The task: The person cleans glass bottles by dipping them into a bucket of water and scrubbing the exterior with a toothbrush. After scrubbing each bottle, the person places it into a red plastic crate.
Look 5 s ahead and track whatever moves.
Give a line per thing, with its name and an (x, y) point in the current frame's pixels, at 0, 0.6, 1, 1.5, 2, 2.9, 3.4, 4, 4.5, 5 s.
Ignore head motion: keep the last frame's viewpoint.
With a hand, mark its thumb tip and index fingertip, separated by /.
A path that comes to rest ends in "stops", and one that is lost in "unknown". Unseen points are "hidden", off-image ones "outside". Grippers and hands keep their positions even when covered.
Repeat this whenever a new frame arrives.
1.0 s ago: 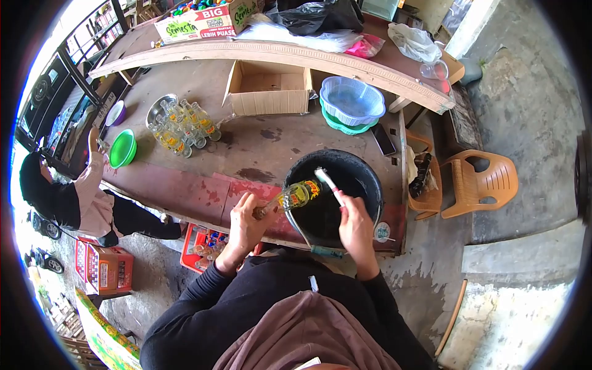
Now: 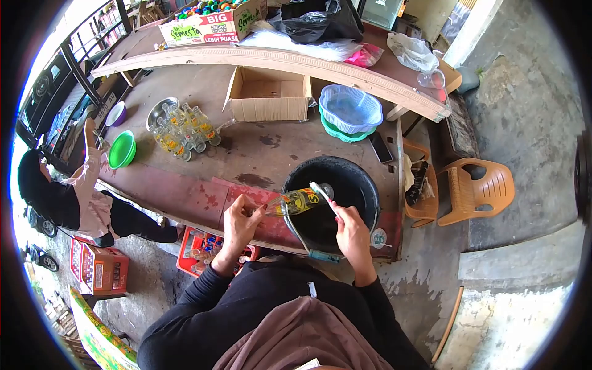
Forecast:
clear glass bottle with yellow label: (296, 202) (299, 206) (306, 196) (317, 181) (322, 184) (290, 182) (284, 197) (284, 196) (269, 189) (175, 171)
pink and white toothbrush: (327, 200) (313, 210) (339, 206) (331, 200) (338, 212) (334, 196) (313, 197) (327, 188) (341, 194) (328, 204)
left hand: (262, 205)/(253, 209) (287, 214)/(284, 206) (305, 189)/(304, 180) (328, 171)/(321, 163) (323, 190)/(325, 177) (272, 180)/(264, 171) (259, 216)/(251, 210) (256, 216)/(247, 210) (246, 205)/(237, 197) (170, 171)/(161, 166)
right hand: (339, 215)/(334, 203) (328, 228)/(324, 216) (345, 214)/(341, 205) (347, 209)/(337, 202) (350, 218)/(343, 210) (343, 212)/(342, 197) (326, 215)/(322, 197) (338, 207)/(336, 191) (349, 209)/(348, 196) (339, 220)/(337, 206)

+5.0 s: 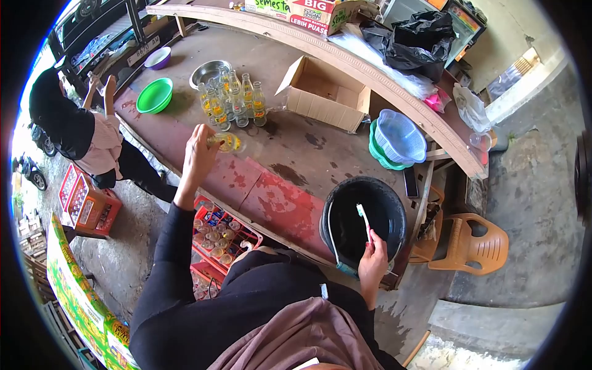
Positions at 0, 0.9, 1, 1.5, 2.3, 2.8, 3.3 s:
clear glass bottle with yellow label: (228, 142) (231, 123) stops
pink and white toothbrush: (366, 224) (367, 226) (367, 226) (367, 225) (359, 225) (379, 217) (342, 216)
left hand: (219, 140)/(211, 131) (226, 111)/(224, 101) (225, 109)/(225, 100) (223, 104)/(230, 88) (268, 184)/(270, 172) (289, 215)/(293, 201) (207, 200)/(200, 188)
right hand: (371, 241)/(374, 229) (369, 243)/(374, 229) (370, 243)/(374, 230) (369, 243)/(373, 229) (367, 232)/(366, 225) (384, 230)/(385, 220) (352, 232)/(350, 220)

